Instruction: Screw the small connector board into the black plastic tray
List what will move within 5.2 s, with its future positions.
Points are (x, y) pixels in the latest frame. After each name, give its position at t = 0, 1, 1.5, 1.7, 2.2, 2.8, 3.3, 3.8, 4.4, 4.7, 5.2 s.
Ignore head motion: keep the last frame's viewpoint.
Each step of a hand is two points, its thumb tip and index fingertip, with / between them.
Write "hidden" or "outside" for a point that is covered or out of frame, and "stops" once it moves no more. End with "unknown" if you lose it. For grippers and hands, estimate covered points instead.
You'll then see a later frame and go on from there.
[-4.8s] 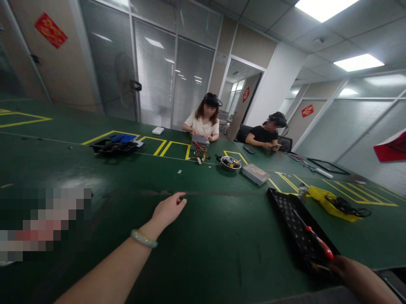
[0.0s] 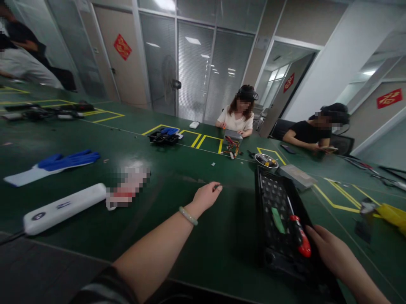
small green and yellow connector board: (278, 220) (278, 220) (278, 220) (278, 220) (278, 220) (232, 209) (233, 203) (237, 200) (231, 223) (229, 238) (228, 242)
left hand: (221, 186)/(220, 186) (222, 188)/(219, 180) (222, 188)/(219, 179) (222, 187)/(219, 180) (223, 189)/(220, 178) (228, 206)/(234, 207) (232, 203)/(234, 204) (233, 199)/(240, 192) (221, 185)/(222, 179) (220, 191)/(219, 179) (220, 190)/(219, 179)

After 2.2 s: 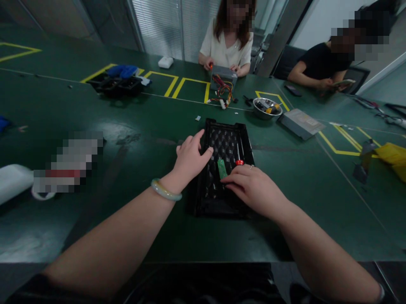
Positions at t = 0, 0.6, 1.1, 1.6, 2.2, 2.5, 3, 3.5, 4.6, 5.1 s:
small green and yellow connector board: (222, 169) (224, 172) (226, 165) (230, 162) (223, 191) (221, 207) (220, 211) (219, 211) (224, 207) (224, 207)
left hand: (211, 149)/(206, 135) (219, 170)/(228, 169) (224, 166)/(227, 166) (225, 161)/(234, 151) (208, 145)/(209, 135) (209, 152)/(205, 136) (208, 151)/(206, 136) (207, 150)/(206, 135) (221, 163)/(223, 161) (223, 172)/(223, 171)
right hand: (228, 186)/(222, 181) (246, 203)/(245, 207) (240, 183)/(239, 185) (239, 169)/(236, 160) (234, 195)/(231, 190) (231, 208)/(228, 204) (228, 209)/(228, 208) (227, 210)/(221, 211) (249, 177)/(233, 173) (247, 178)/(233, 176)

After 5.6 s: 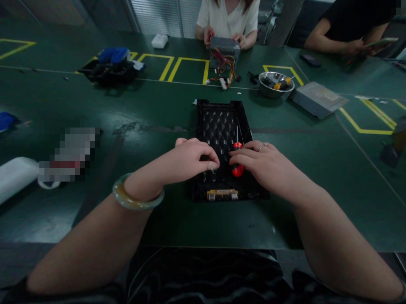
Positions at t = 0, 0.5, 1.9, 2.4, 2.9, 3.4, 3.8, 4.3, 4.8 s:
red and black screwdriver: (238, 157) (259, 130) (308, 131) (297, 160) (265, 162) (266, 165) (256, 172) (287, 146) (292, 141)
left hand: (216, 166)/(217, 167) (209, 185)/(209, 191) (219, 169)/(208, 183) (210, 173)/(210, 187) (211, 176)/(208, 189) stops
right hand: (242, 166)/(231, 164) (261, 140)/(266, 118) (282, 142)/(298, 118) (285, 168)/(275, 151) (240, 178)/(240, 171) (241, 180)/(241, 179) (233, 182)/(239, 164) (265, 153)/(273, 145) (268, 144)/(279, 139)

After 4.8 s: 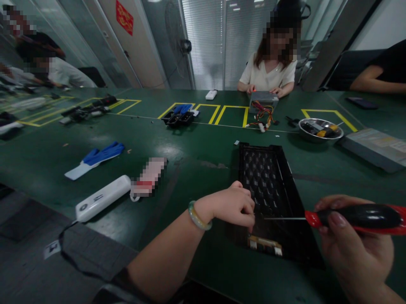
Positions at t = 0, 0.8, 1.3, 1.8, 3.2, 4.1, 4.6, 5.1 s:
red and black screwdriver: (352, 218) (344, 213) (342, 210) (343, 210) (354, 206) (355, 209) (355, 211) (359, 241)
left hand: (254, 223)/(249, 231) (270, 222)/(276, 220) (268, 219)/(269, 219) (270, 213)/(273, 212) (278, 220)/(275, 218) (284, 242)/(277, 239) (285, 241)/(282, 235) (278, 238)/(280, 241)
right hand: (323, 211)/(335, 208) (313, 207)/(320, 202) (311, 205)/(319, 200) (312, 204)/(319, 200) (317, 204)/(329, 198) unknown

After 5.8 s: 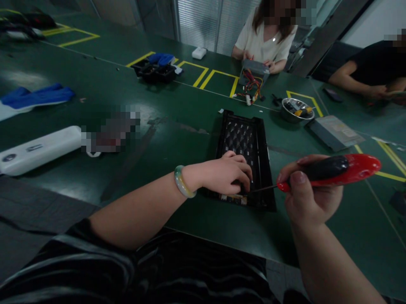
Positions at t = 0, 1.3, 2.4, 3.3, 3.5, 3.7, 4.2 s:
red and black screwdriver: (320, 173) (333, 155) (301, 152) (302, 151) (303, 151) (313, 154) (346, 173)
left hand: (240, 187)/(247, 194) (246, 169)/(251, 171) (252, 179)/(248, 179) (253, 194)/(247, 194) stops
right hand: (291, 173)/(299, 163) (305, 158)/(321, 153) (280, 159)/(291, 153) (282, 159)/(291, 154) (282, 159)/(291, 153) (295, 160)/(301, 154) (323, 181)/(318, 167)

